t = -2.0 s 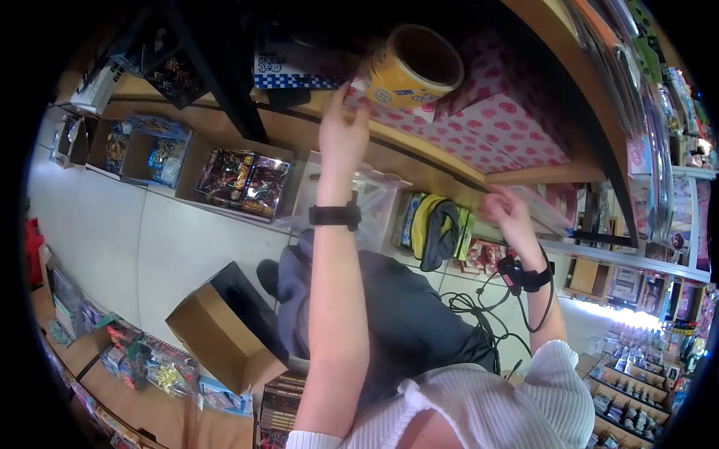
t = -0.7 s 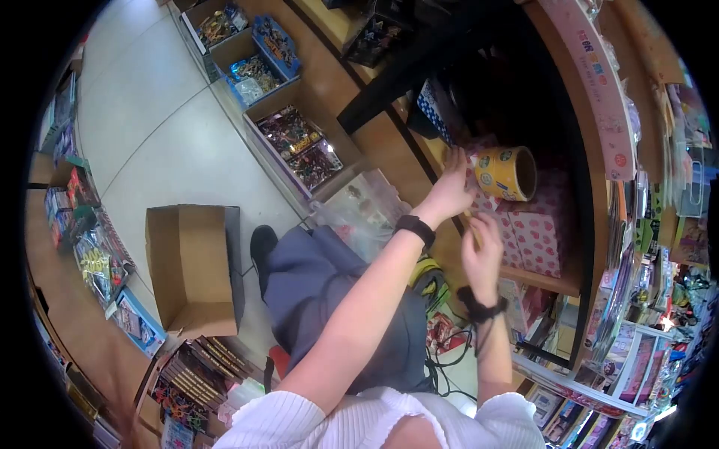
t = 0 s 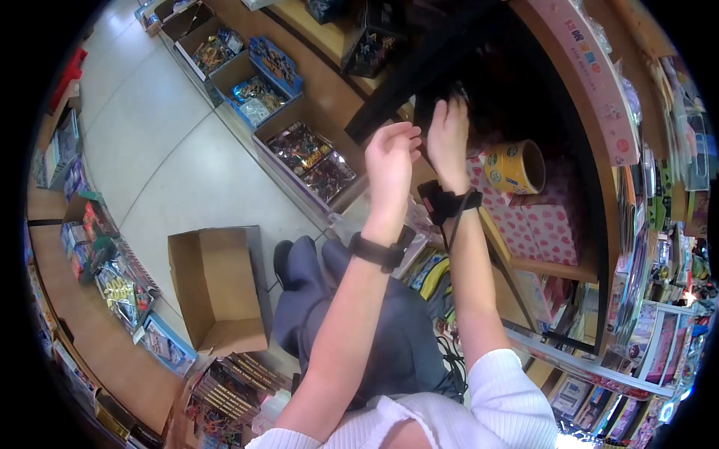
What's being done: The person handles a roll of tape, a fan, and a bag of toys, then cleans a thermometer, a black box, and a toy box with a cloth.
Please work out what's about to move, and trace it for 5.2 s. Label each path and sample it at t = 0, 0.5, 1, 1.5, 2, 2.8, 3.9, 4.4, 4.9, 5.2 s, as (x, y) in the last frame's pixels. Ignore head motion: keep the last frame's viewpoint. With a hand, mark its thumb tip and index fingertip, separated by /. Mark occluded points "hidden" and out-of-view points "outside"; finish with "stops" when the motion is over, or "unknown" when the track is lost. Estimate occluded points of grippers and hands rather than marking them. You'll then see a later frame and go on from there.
dial thermometer in blue and white package: (454, 99) (461, 115) (441, 186) (430, 223) (420, 217) (460, 343) (469, 328) (492, 298) (499, 297) (498, 303)
yellow and gray cloth: (436, 281) (437, 281) (439, 282) (440, 282) (441, 275) (515, 322) (512, 309) (515, 311) (514, 319) (517, 321)
left hand: (406, 132)/(411, 121) (423, 109)/(437, 118) (433, 176)/(438, 163) (426, 240)/(422, 219) (424, 222)/(426, 214) (470, 397)/(489, 382) (480, 352)/(495, 341) (505, 358)/(505, 343) (494, 364)/(496, 355) (496, 370)/(497, 360)
right hand: (441, 101)/(450, 92) (425, 182)/(464, 139) (459, 315)/(459, 309) (459, 285)/(460, 285) (456, 282)/(463, 280) (518, 364)/(539, 347) (509, 337)/(508, 326) (527, 321)/(517, 309) (520, 336)/(526, 316) (522, 337)/(531, 317)

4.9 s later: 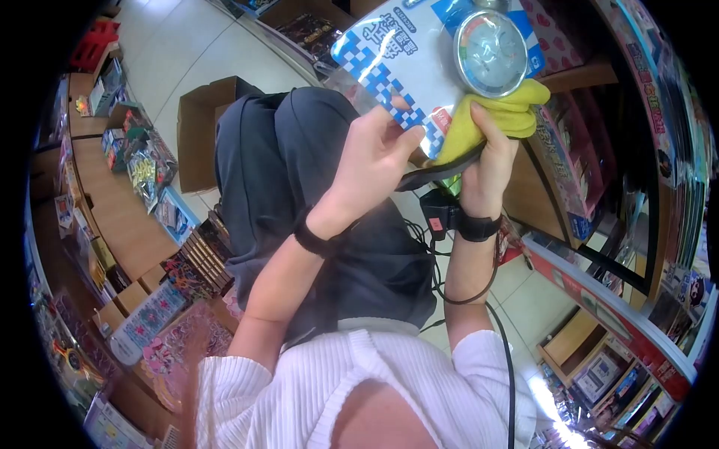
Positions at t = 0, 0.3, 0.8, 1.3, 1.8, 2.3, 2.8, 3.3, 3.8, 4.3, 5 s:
dial thermometer in blue and white package: (444, 65) (436, 66) (430, 71) (441, 55) (375, 43) (371, 34) (369, 39) (364, 46) (359, 45) (403, 33) (399, 82)
yellow and gray cloth: (492, 121) (495, 121) (520, 123) (512, 126) (490, 111) (509, 110) (473, 82) (517, 96) (436, 99) (443, 77) (440, 50)
left hand: (420, 127)/(422, 112) (416, 128)/(418, 113) (401, 139)/(407, 123) (372, 103)/(363, 72) (428, 103)/(427, 87) (392, 83)/(391, 52) (402, 94)/(397, 61) (374, 91)/(377, 67) (377, 99)/(376, 72) (385, 91)/(371, 45) (347, 76)/(353, 52)
right hand: (476, 103)/(490, 86) (481, 107)/(497, 87) (522, 100)/(525, 88) (523, 104)/(519, 94) (467, 98)/(487, 86) (502, 114)/(505, 93) (448, 81)/(473, 59) (514, 86)/(527, 76) (414, 103)/(444, 87) (431, 91)/(468, 51) (467, 74)/(450, 51)

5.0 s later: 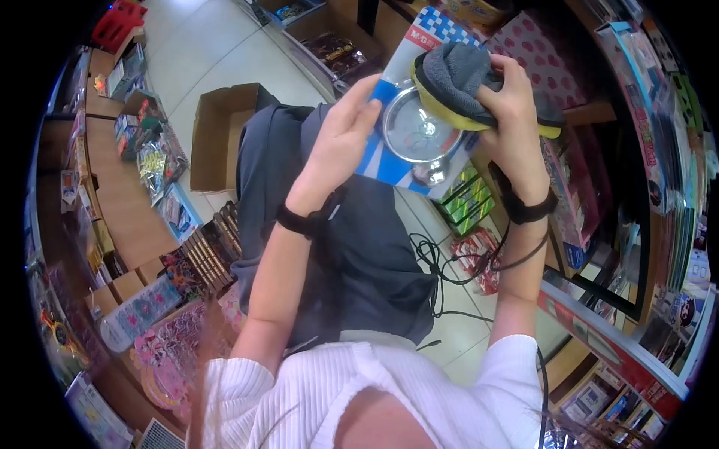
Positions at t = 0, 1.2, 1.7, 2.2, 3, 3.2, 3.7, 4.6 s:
dial thermometer in blue and white package: (425, 110) (406, 96) (406, 132) (412, 91) (399, 121) (390, 158) (381, 86) (358, 68)
yellow and gray cloth: (463, 85) (492, 140) (435, 98) (463, 97) (424, 87) (392, 104) (451, 71) (448, 125)
left hand: (380, 99)/(386, 78) (339, 109)/(334, 86) (367, 128)/(370, 97) (363, 113)/(368, 77) (358, 114)/(360, 82) (348, 123)/(356, 100) (322, 100)/(318, 75) (305, 90)/(299, 72)
right hand: (484, 109)/(472, 87) (501, 158)/(505, 135) (467, 119)/(453, 99) (471, 110)/(471, 88) (449, 106)/(435, 82) (427, 121)/(406, 99) (460, 96)/(457, 75) (434, 143)/(460, 105)

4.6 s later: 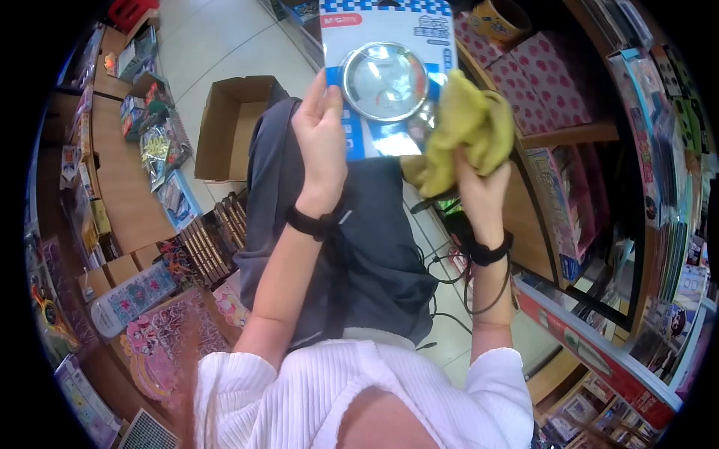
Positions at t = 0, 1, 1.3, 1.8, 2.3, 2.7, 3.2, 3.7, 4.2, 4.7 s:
dial thermometer in blue and white package: (388, 70) (407, 72) (404, 68) (410, 74) (402, 80) (382, 86) (378, 80) (400, 80) (401, 79) (406, 90)
yellow and gray cloth: (466, 132) (468, 132) (489, 134) (467, 119) (485, 125) (442, 119) (450, 135) (465, 105) (476, 114) (462, 113)
left hand: (335, 84)/(329, 67) (346, 83)/(344, 63) (345, 79)/(343, 59) (353, 87)/(343, 62) (348, 85)/(344, 65) (335, 94)/(338, 78) (327, 91)/(326, 76) (342, 90)/(337, 68) (341, 91)/(336, 68) (350, 95)/(341, 69)
right hand: (452, 148)/(479, 115) (444, 134)/(470, 109) (496, 126)/(498, 111) (428, 131)/(452, 97) (474, 114)/(483, 96) (417, 139)/(433, 108) (436, 146)/(448, 112) (438, 115)/(464, 82) (482, 120)/(474, 94) (448, 116)/(456, 86)

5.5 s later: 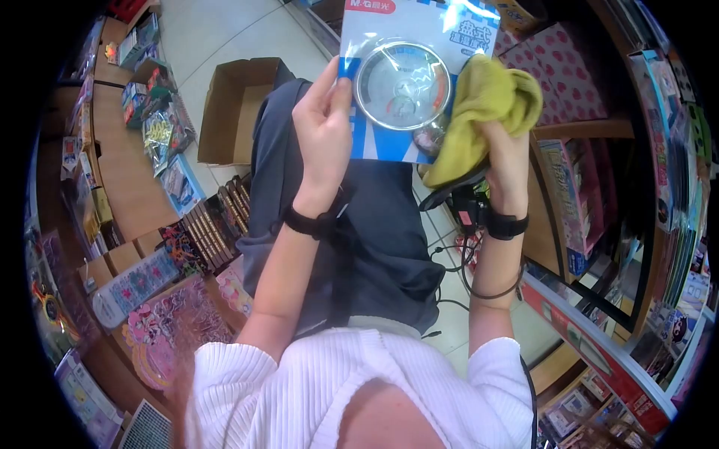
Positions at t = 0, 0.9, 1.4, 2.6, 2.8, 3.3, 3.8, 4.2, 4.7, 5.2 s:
dial thermometer in blue and white package: (411, 74) (414, 70) (412, 70) (413, 76) (407, 73) (405, 86) (395, 62) (384, 59) (428, 83) (444, 85)
yellow and gray cloth: (486, 112) (461, 109) (485, 111) (508, 121) (471, 112) (459, 124) (436, 146) (508, 126) (492, 103) (516, 122)
left hand: (346, 77)/(341, 55) (355, 77)/(346, 55) (349, 76)/(342, 53) (350, 77)/(349, 54) (349, 78)/(346, 54) (341, 85)/(338, 63) (320, 62)/(314, 36) (319, 66)/(312, 45) (364, 86)/(358, 62) (376, 93)/(371, 67)
right hand: (476, 105)/(482, 83) (436, 118)/(458, 86) (469, 105)/(488, 81) (495, 121)/(507, 97) (463, 127)/(470, 100) (464, 143)/(454, 112) (437, 156)/(434, 137) (514, 123)/(520, 96) (462, 117)/(483, 85) (498, 115)/(519, 101)

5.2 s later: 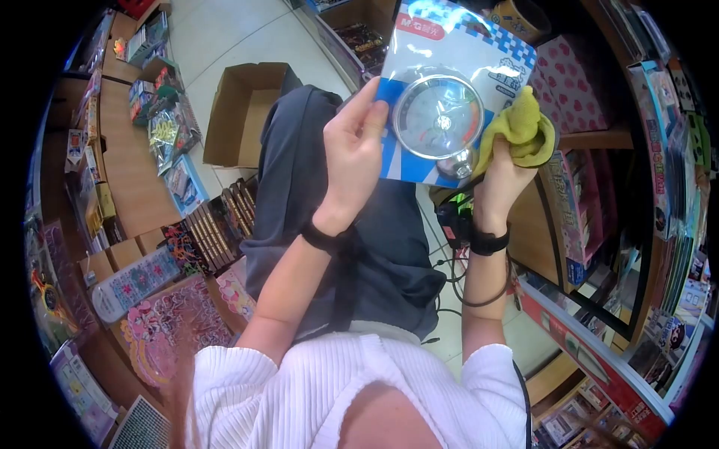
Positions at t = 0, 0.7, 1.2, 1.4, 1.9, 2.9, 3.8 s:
dial thermometer in blue and white package: (449, 95) (457, 124) (408, 84) (408, 87) (424, 55) (597, 75) (598, 76)
yellow and gray cloth: (518, 132) (512, 163) (509, 176) (497, 192) (494, 178) (478, 122) (478, 122)
left hand: (385, 102)/(380, 76) (391, 112)/(387, 90) (354, 79)/(362, 70) (354, 83)/(364, 77) (381, 54)/(388, 49) (407, 22)/(426, 23) (338, 22)/(355, 20)
right hand: (500, 125)/(521, 113) (520, 118)/(486, 99) (550, 176)/(534, 162) (498, 187)/(498, 187) (474, 104)/(477, 81) (605, 109)/(607, 111) (599, 110)/(605, 109)

